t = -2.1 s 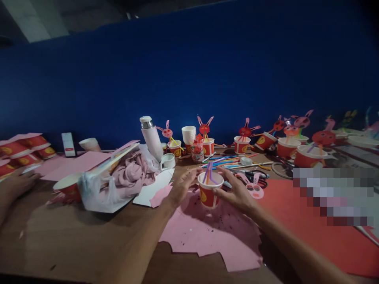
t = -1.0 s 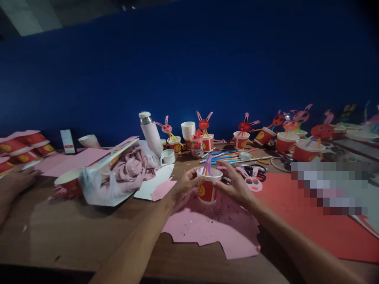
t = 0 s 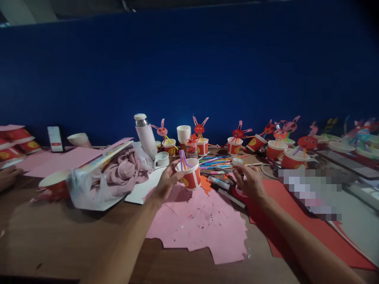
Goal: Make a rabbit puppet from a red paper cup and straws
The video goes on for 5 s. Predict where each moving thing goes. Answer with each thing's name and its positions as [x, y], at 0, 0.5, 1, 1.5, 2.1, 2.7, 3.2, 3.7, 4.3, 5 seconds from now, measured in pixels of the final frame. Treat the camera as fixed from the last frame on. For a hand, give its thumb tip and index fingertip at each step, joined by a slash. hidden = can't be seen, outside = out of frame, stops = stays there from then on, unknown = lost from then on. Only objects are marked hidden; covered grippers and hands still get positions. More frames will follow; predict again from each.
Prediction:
red paper cup with purple and orange straws: [189, 174] [201, 188] stops
left hand: [184, 171]/[184, 159] [198, 191]/[199, 171] [193, 184]/[198, 168] [183, 168]/[184, 171] [180, 168]/[180, 172] [180, 168]/[181, 172] [178, 166]/[180, 171] [172, 162]/[173, 168] [169, 161]/[170, 163] [177, 166]/[178, 168]
right hand: [234, 171]/[231, 167] [237, 172]/[233, 170] [243, 168]/[239, 166] [249, 164]/[248, 169] [247, 181]/[251, 186] [247, 184]/[246, 187] [246, 177]/[246, 180] [242, 174]/[243, 178] [241, 172]/[242, 175] [250, 167]/[248, 168]

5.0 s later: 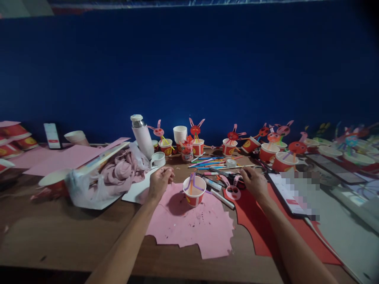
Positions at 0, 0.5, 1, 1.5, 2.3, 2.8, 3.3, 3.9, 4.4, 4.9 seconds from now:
red paper cup with purple and orange straws: [194, 191] [194, 191] [194, 191] [194, 191] [194, 191] [190, 169] [185, 169] stops
roll of clear tape: [231, 163] [231, 163] [224, 154] [175, 177] [161, 173] [162, 172] [163, 171] [182, 179] [186, 182] [188, 192]
left hand: [172, 169]/[173, 171] [173, 172]/[175, 178] [172, 171]/[174, 179] [161, 176]/[175, 168] [150, 166]/[166, 164] [153, 166]/[166, 164] [153, 165]/[167, 164] [178, 179]/[182, 170] [184, 181]/[187, 172] [192, 193]/[194, 182]
right hand: [242, 170]/[241, 171] [233, 161]/[232, 160] [226, 156]/[227, 157] [182, 184]/[179, 179] [200, 196]/[203, 162] [192, 176]/[193, 153] [191, 175]/[191, 155] [193, 189]/[189, 188] [196, 189]/[194, 194] [199, 192]/[198, 198]

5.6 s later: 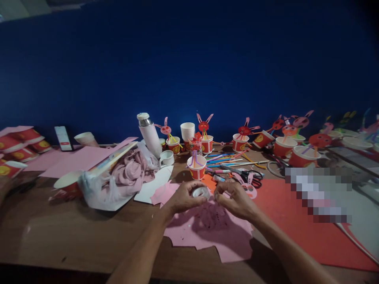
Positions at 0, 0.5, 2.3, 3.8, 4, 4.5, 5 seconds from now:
roll of clear tape: [201, 193] [202, 193] hidden [221, 183] [225, 179] stops
left hand: [205, 200]/[208, 189] [211, 195]/[209, 196] [207, 186]/[208, 195] [213, 194]/[211, 198] [213, 193]/[212, 198] [209, 187]/[208, 198] [212, 190]/[216, 197]
right hand: [220, 196]/[218, 202] [220, 193]/[221, 197] [204, 201]/[201, 204] [223, 183]/[218, 180] [226, 178]/[223, 177] [226, 177]/[224, 176] [227, 177]/[225, 174]

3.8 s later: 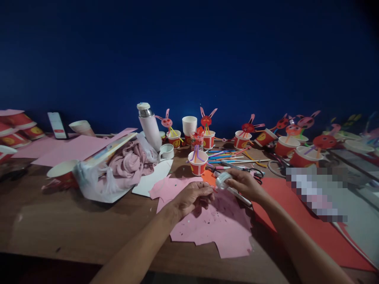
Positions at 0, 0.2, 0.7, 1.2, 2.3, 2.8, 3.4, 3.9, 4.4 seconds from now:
roll of clear tape: [223, 180] [228, 176] [228, 175] [229, 175] [220, 178] [220, 176] [216, 173] stops
left hand: [215, 191]/[212, 194] [215, 190]/[214, 195] [212, 183]/[209, 195] [215, 187]/[217, 194] [211, 190]/[213, 183] [211, 191]/[210, 191] [206, 189]/[206, 188] stops
right hand: [225, 180]/[220, 177] [229, 175]/[225, 174] [229, 174]/[226, 172] [231, 174]/[228, 171] [221, 177]/[219, 177] [222, 175]/[214, 178] [237, 166]/[232, 170] [258, 183]/[260, 188] [256, 185]/[260, 191]

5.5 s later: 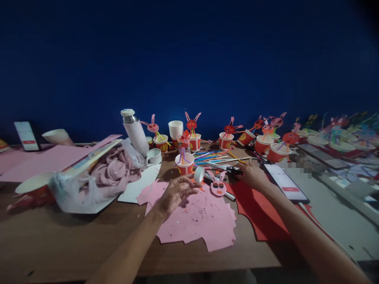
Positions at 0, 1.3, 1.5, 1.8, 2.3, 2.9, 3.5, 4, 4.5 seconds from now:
black-handled scissors: [233, 170] [229, 201] [222, 202] [215, 198] [211, 198] [212, 198] [247, 175] [246, 176] [236, 177]
left hand: [191, 185]/[192, 186] [189, 189]/[187, 191] [190, 190]/[188, 191] [190, 192]/[187, 195] [190, 195]/[187, 196] [191, 196]/[187, 198] [190, 194]/[187, 196] [188, 193]/[186, 195] [192, 195]/[188, 197]
right hand: [240, 174]/[236, 166] [250, 211]/[230, 213] [242, 211]/[224, 213] [230, 206]/[216, 208] [223, 207]/[213, 209] [221, 203]/[216, 208] [251, 183]/[250, 174] [252, 180]/[250, 179] [235, 173]/[230, 172]

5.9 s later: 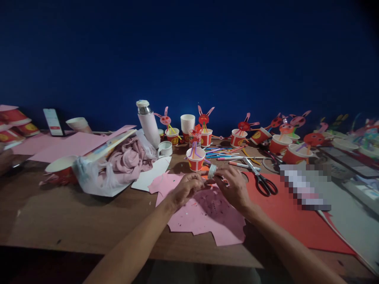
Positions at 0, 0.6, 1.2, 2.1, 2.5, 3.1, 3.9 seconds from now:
left hand: [205, 187]/[201, 188] [208, 190]/[207, 193] stops

